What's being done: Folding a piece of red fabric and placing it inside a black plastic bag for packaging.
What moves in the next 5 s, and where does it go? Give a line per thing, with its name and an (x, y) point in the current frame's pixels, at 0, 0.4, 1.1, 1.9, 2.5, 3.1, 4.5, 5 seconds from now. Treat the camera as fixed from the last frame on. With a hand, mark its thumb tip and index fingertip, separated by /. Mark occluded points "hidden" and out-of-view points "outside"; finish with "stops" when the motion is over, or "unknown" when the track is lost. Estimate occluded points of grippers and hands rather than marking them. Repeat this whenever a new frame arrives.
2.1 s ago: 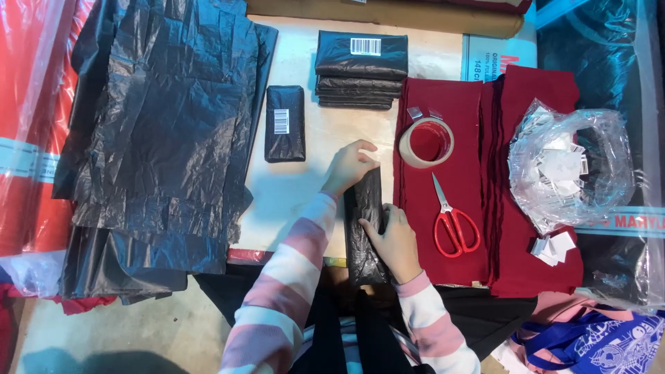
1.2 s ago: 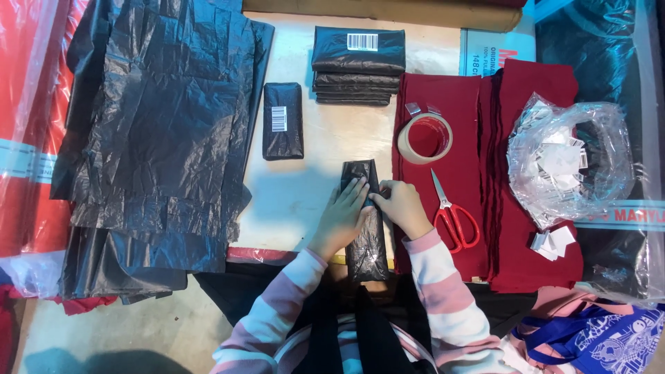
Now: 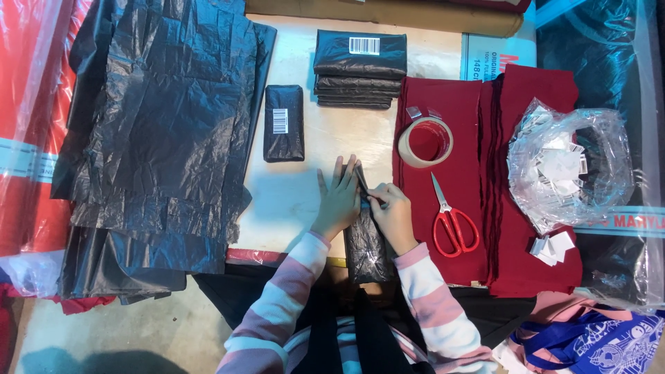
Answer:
left hand: (356, 190)/(361, 162) (346, 181)/(344, 150) (359, 192)/(370, 179) (340, 183)/(332, 184) (351, 192)/(341, 189) (353, 192)/(346, 190) (344, 196)/(340, 193) (342, 192)/(339, 192)
right hand: (369, 197)/(366, 191) (360, 205)/(359, 196) (364, 204)/(363, 196) (361, 195)/(356, 190) (357, 190)/(354, 188) (350, 183)/(354, 182) (345, 178)/(347, 179) (345, 176)/(346, 184)

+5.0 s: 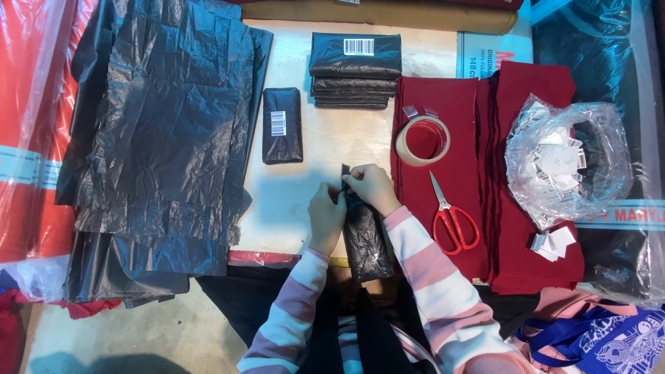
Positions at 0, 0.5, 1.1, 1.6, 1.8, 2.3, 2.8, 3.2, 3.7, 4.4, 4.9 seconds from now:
black plastic-wrapped package: (366, 228) (362, 223) (363, 223) (341, 232) stops
left hand: (342, 193)/(338, 193) (362, 189)/(344, 181) (370, 220)/(346, 192) (343, 230)/(335, 200) (367, 226)/(363, 212) (368, 234)/(359, 215) stops
right hand: (344, 178)/(345, 185) (358, 170)/(358, 179) (359, 171)/(356, 177) (360, 196)/(354, 195) (363, 193)/(357, 193) (354, 202)/(345, 191) (354, 202)/(355, 198) (356, 203)/(356, 200) (359, 208)/(360, 208) (357, 202)/(357, 202) (362, 206)/(365, 208)

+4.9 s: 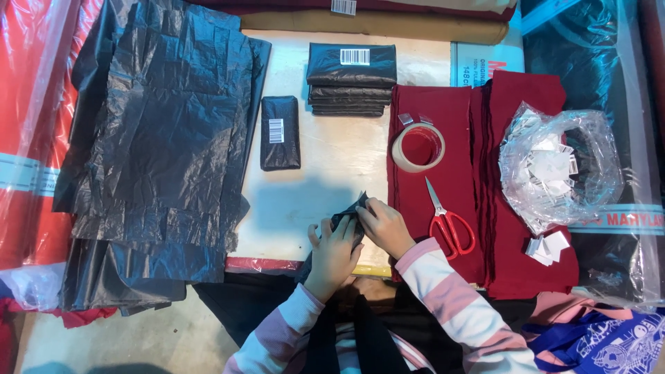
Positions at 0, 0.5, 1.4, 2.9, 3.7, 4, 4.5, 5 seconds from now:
black plastic-wrapped package: (335, 238) (336, 237) (337, 236) (353, 235) (360, 225) stops
left hand: (362, 244)/(354, 223) (361, 244)/(355, 224) (361, 246)/(350, 223) (360, 231)/(349, 202) (357, 206)/(349, 191) (348, 201)/(348, 191) (349, 194)/(350, 188) (356, 205)/(351, 188)
right hand: (360, 212)/(363, 214) (361, 209)/(360, 211) (359, 214)/(359, 215) (359, 191)/(356, 184) (359, 190)/(359, 189) (356, 196)/(359, 194) (354, 210)/(353, 202) (407, 161)/(405, 168)

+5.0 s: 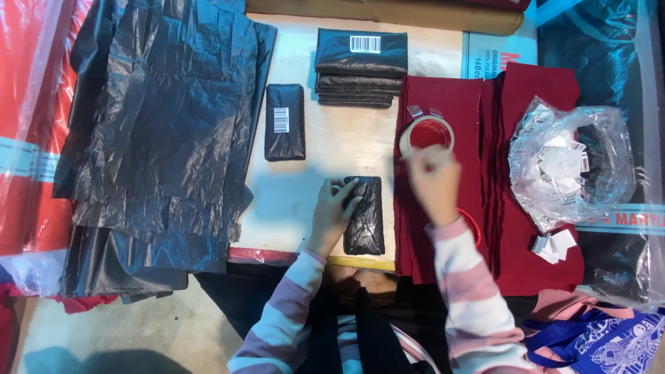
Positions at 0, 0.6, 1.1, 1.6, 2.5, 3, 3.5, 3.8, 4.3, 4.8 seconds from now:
small piece of clear tape: (435, 112) (444, 103) (375, 168) (363, 193) (363, 194) (363, 195) (363, 195) (365, 195) (367, 196) hidden
left hand: (360, 197)/(356, 180) (362, 202)/(365, 189) (364, 207)/(364, 188) (364, 209)/(361, 189) (364, 211)/(362, 189) (364, 212)/(362, 190) (355, 201)/(363, 188) stops
right hand: (414, 153)/(412, 161) (446, 113)/(446, 110) (388, 172)/(378, 172) (363, 196)/(364, 195) (362, 197)/(368, 200) (363, 196)/(369, 200) (363, 198)/(369, 200) (365, 196)/(373, 192) (371, 198)/(383, 198) (379, 199)/(379, 199)

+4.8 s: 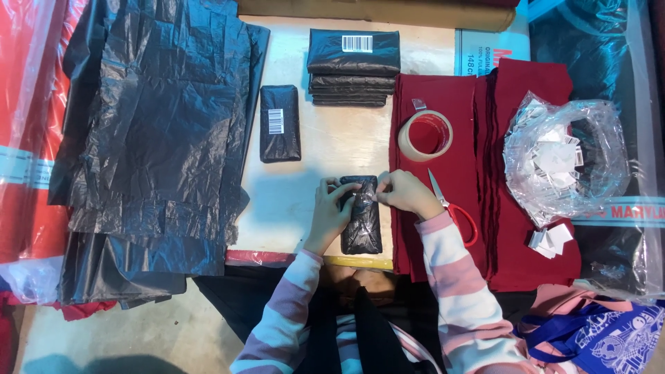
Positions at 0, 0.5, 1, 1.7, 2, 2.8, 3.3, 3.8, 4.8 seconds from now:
black plastic-wrapped package: (359, 215) (358, 216) (359, 194) (350, 199) (351, 206) stops
white barcode sticker: hidden hidden hidden hidden hidden hidden hidden (579, 163) (362, 196)
left hand: (354, 200)/(360, 187) (348, 194)/(327, 171) (348, 206)/(353, 182) (335, 199)/(306, 172) (336, 207)/(317, 175) (350, 214)/(318, 180) (359, 214)/(349, 187) (360, 214)/(349, 187) (361, 198)/(364, 207)
right hand: (374, 198)/(374, 198) (370, 208)/(376, 209) (369, 200)/(363, 196) (490, 181)/(478, 201) (588, 168)/(584, 152) (587, 162)/(593, 167) (598, 180)/(625, 146) (580, 165)/(580, 162) (365, 203)/(369, 196)

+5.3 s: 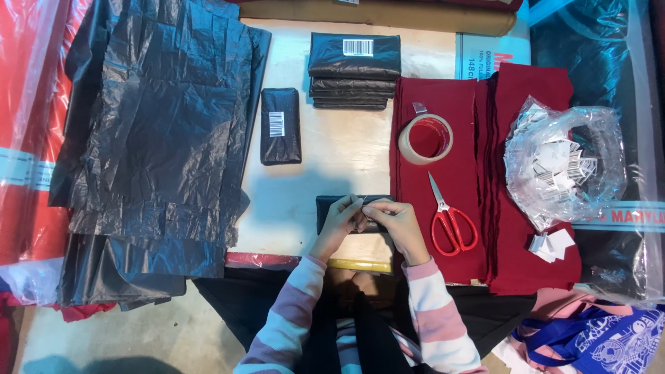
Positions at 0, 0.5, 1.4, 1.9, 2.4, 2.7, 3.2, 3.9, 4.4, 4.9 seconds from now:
white barcode sticker: (359, 204) (361, 204) (364, 203) (365, 202) (365, 203) (365, 203) (366, 205) (370, 206) stops
left hand: (361, 199)/(363, 211) (362, 201)/(363, 212) (365, 205)/(363, 208) (363, 207)/(361, 202) (363, 207)/(361, 200) (363, 207)/(361, 200) (363, 208)/(360, 200) (364, 211)/(362, 202) (369, 214)/(366, 205) (367, 215)/(366, 206)
right hand: (359, 210)/(359, 207) (358, 213)/(358, 207) (367, 216)/(366, 214) (369, 210)/(365, 211) (368, 209)/(366, 209) (368, 211)/(366, 213) (367, 215)/(364, 216) stops

